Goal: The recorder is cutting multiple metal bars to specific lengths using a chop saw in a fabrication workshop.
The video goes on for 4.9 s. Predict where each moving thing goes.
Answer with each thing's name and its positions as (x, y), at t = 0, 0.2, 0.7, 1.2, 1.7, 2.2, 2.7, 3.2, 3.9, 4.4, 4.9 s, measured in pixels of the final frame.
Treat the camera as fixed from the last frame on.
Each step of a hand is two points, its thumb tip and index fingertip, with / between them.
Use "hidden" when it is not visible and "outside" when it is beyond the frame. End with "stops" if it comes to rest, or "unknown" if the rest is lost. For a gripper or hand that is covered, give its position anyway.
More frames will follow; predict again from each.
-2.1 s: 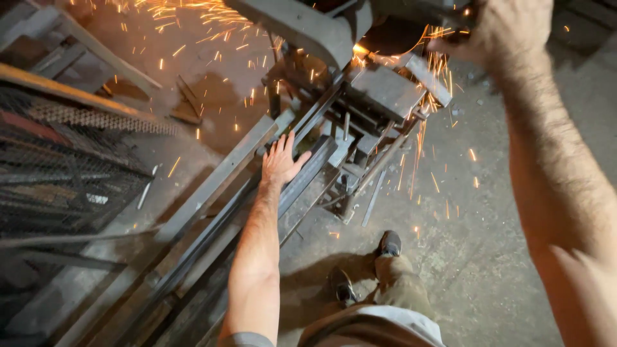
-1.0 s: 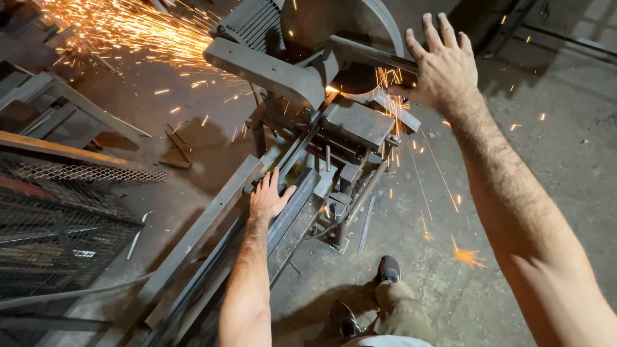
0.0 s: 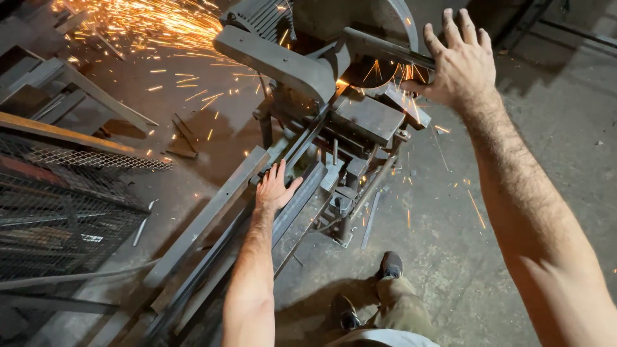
right hand: (405, 93)/(428, 26) (404, 93)/(428, 25) (405, 95)/(428, 28) (406, 95)/(429, 29) (408, 94)/(431, 29) (407, 96)/(431, 31) (407, 97)/(431, 32) (407, 99)/(432, 35) (406, 100)/(431, 36) stops

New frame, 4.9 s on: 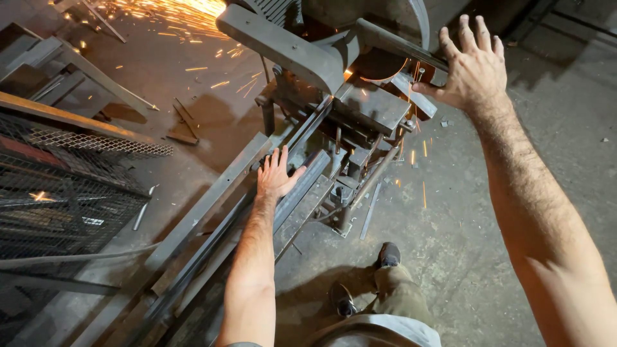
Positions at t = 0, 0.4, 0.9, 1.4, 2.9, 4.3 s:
right hand: (413, 93)/(445, 28) (414, 95)/(446, 30) (414, 98)/(447, 35) (413, 99)/(447, 36) (413, 105)/(447, 45) (419, 111)/(443, 53)

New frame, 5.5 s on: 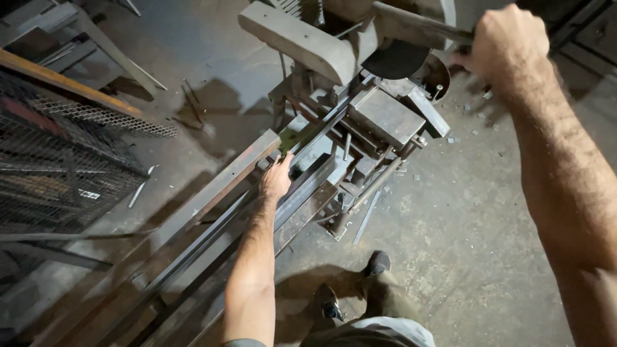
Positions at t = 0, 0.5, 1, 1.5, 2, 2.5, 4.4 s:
chop saw cutting head with handle: (364, 37) (339, 32) (312, 26) (312, 26) (312, 26) (312, 26) hidden
long grey metal bar: (246, 202) (248, 209) (243, 209) (250, 223) (247, 215) (246, 219) outside
left hand: (285, 172)/(290, 152) (291, 176)/(287, 163) (290, 181)/(283, 168) (241, 250)/(220, 237) (224, 248)/(216, 227) (220, 256)/(224, 236) outside/(239, 317)

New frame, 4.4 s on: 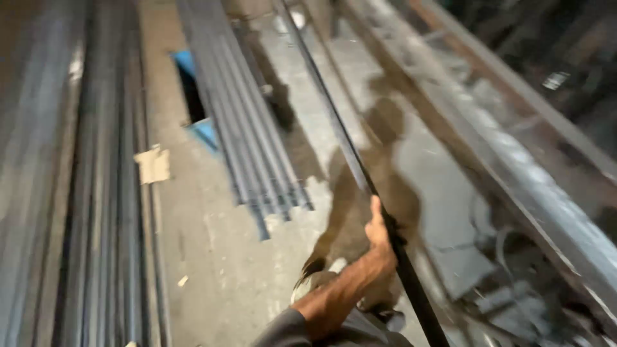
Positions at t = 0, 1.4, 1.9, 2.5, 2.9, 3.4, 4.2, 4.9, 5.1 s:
long grey metal bar: (355, 164) (285, 220) (288, 195) (278, 160) (283, 160) (283, 160) hidden hidden hidden
long grey metal bar: (511, 159) (511, 159) (511, 159) (511, 159) (511, 159) (511, 159) (511, 159) (461, 148) (465, 136)
left hand: (370, 198)/(389, 219) (306, 271)/(328, 279) (290, 225)/(292, 225) outside outside (263, 307)/(256, 308) (409, 140)/(413, 126) (439, 112)/(438, 108) (437, 129)/(448, 116)

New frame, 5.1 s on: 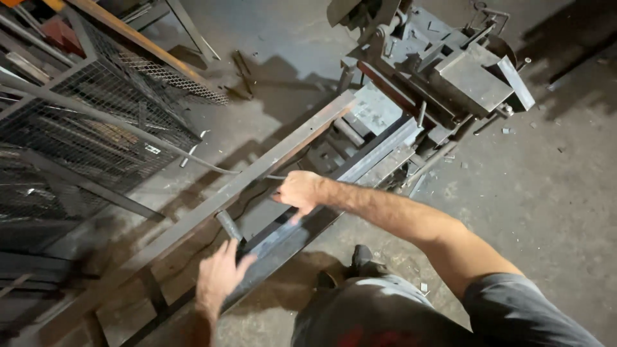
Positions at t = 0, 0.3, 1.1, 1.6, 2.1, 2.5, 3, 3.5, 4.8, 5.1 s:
long grey metal bar: (270, 234) (273, 230) (256, 230) (250, 238) (254, 235) (260, 239) (261, 236) (262, 238) (281, 199) (292, 183)
left hand: (253, 254)/(234, 240) (266, 263)/(240, 247) (240, 256)/(222, 238) (220, 251)/(215, 258) (235, 264)/(215, 263) (229, 257)/(221, 259) (224, 256)/(222, 260) (229, 275)/(226, 263) (258, 219)/(245, 222) (270, 207)/(257, 209)
right hand: (298, 222)/(287, 199) (315, 217)/(299, 204) (287, 212)/(278, 184) (291, 214)/(293, 192) (290, 215)/(296, 190) (283, 208)/(300, 198) (287, 205)/(309, 193) (298, 218)/(306, 193) (315, 168)/(323, 150) (324, 154)/(333, 135)

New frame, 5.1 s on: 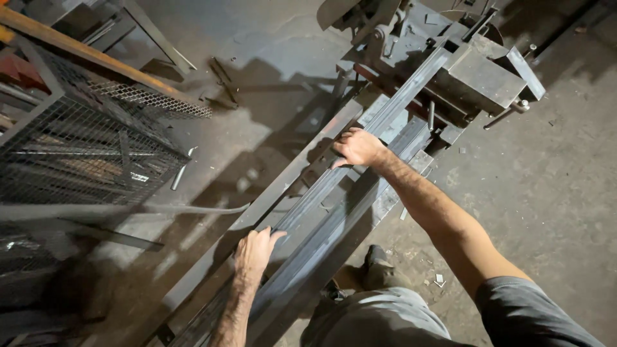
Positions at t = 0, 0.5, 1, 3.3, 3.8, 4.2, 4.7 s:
chop saw cutting head with handle: (357, 13) (357, 13) (357, 13) outside outside outside outside
long grey metal bar: (304, 204) (312, 195) (323, 189) (300, 191) (291, 191) stops
left hand: (283, 232)/(268, 234) (290, 221)/(279, 223) (306, 211)/(293, 214) (345, 160)/(327, 138) (342, 152)/(324, 130) stops
right hand: (334, 170)/(342, 148) (343, 165)/(351, 147) (358, 148)/(361, 138) outside outside outside outside

